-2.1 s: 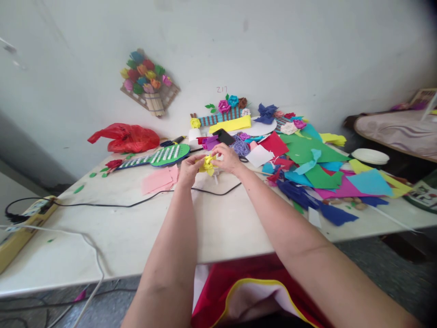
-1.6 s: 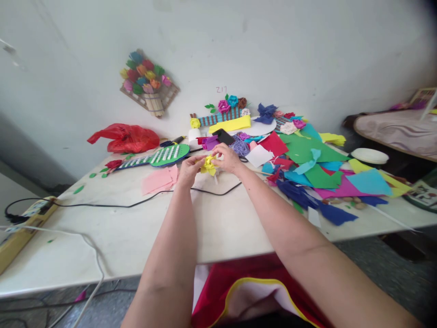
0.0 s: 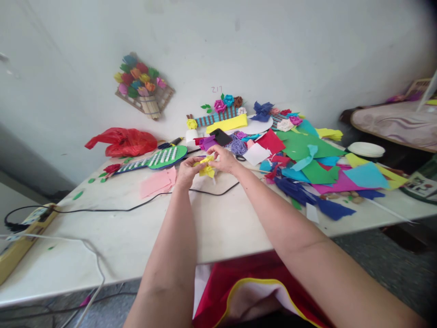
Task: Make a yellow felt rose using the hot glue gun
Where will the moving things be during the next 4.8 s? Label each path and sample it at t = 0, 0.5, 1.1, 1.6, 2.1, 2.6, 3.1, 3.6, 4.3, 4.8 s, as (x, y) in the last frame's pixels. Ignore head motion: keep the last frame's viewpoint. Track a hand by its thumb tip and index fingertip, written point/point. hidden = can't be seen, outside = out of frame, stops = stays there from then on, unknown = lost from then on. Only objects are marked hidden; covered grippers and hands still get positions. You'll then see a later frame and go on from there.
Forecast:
left hand: (208, 164)/(203, 162) (206, 162)/(200, 160) (207, 161)/(200, 160) (209, 161)/(202, 160) (205, 161)/(199, 160) (203, 159)/(198, 159) (200, 160)/(197, 159) (197, 159)/(195, 158) (203, 161)/(200, 160) (205, 162)/(201, 160)
right hand: (210, 163)/(207, 155) (212, 155)/(212, 156) (209, 160)/(207, 159) (211, 158)/(210, 160) (228, 142)/(227, 144) (239, 142)/(234, 147) (229, 146)/(227, 152) (218, 152)/(217, 156) (208, 153)/(205, 156) (210, 152)/(211, 156)

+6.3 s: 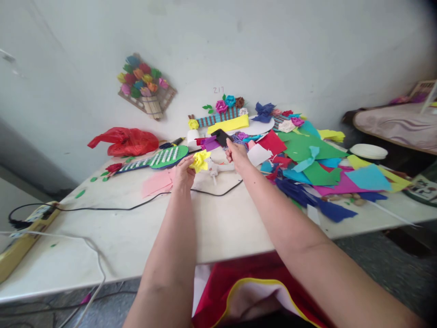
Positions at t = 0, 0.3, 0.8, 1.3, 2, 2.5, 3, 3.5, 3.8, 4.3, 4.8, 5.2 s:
yellow felt rose: (200, 161) (197, 160) (198, 160) (196, 160) (195, 160) (199, 160) (203, 159) (206, 158) (207, 158) (208, 160) (208, 166) (208, 168)
left hand: (194, 158)/(191, 158) (191, 157)/(189, 157) (192, 156)/(189, 156) (191, 158)/(188, 157) (190, 157)/(187, 158) (195, 158)/(191, 157) (200, 157)/(196, 157) (197, 155)/(197, 158) (200, 156)/(197, 158) (200, 156)/(198, 155) (200, 157)/(202, 157) (205, 160)/(204, 161)
right hand: (224, 136)/(230, 150) (221, 141)/(226, 151) (214, 146)/(220, 155) (212, 159)/(209, 155) (204, 161)/(209, 165) (203, 160)/(205, 162) (208, 162)/(207, 163) (211, 161)/(210, 162) (212, 160)/(211, 162) (213, 161)/(212, 162) (213, 165)/(210, 166) (214, 166)/(211, 167)

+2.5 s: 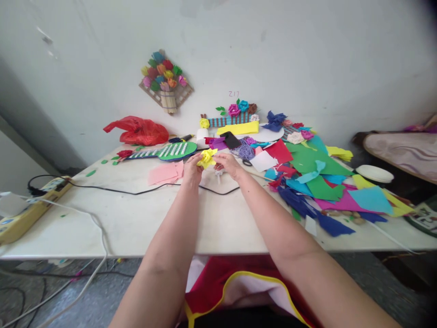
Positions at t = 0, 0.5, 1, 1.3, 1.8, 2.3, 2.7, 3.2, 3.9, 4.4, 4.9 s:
yellow felt rose: (207, 158) (211, 157) (213, 157) (214, 157) (215, 159) (214, 164) (214, 167) (214, 166) (206, 162) stops
left hand: (203, 155)/(200, 154) (208, 155)/(204, 154) (205, 153)/(205, 155) (208, 154)/(205, 155) (208, 153)/(206, 153) (209, 155)/(210, 155) (213, 158)/(211, 159) (212, 159)/(208, 160) (200, 158)/(199, 157) stops
right hand: (211, 158)/(213, 161) (215, 161)/(214, 162) (218, 160)/(217, 161) (219, 160)/(218, 161) (220, 160)/(218, 161) (219, 164)/(216, 165) (220, 166)/(217, 166) (220, 164)/(219, 165) (238, 153)/(234, 152) (249, 170)/(249, 167) unknown

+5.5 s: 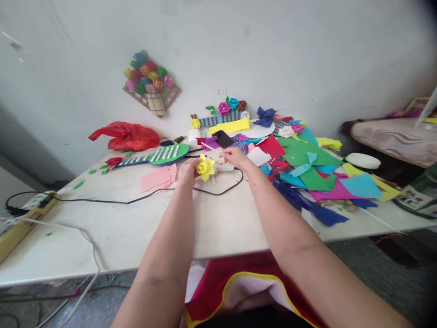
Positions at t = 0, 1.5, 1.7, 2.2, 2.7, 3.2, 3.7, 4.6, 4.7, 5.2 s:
yellow felt rose: (206, 168) (208, 173) (208, 174) (207, 173) (207, 172) (208, 172) (211, 174) (214, 174) (213, 173) (210, 170)
thin wooden stick: (223, 157) (207, 159) (206, 159) (206, 159) (205, 159) (205, 159) (207, 160) (208, 161) (208, 161) (210, 158)
left hand: (200, 161)/(199, 160) (211, 163)/(208, 164) (211, 164)/(208, 166) (209, 163)/(207, 164) (206, 160)/(205, 163) (208, 161)/(206, 165) (211, 164)/(209, 167) (213, 166)/(213, 168) (211, 165)/(211, 166) (208, 164)/(207, 163)
right hand: (220, 155)/(220, 160) (212, 161)/(207, 161) (211, 161)/(207, 162) (210, 161)/(205, 160) (210, 162)/(205, 160) (210, 161)/(206, 162) (210, 160)/(217, 167) (211, 162)/(210, 165) (211, 162)/(210, 165) (211, 160)/(206, 160)

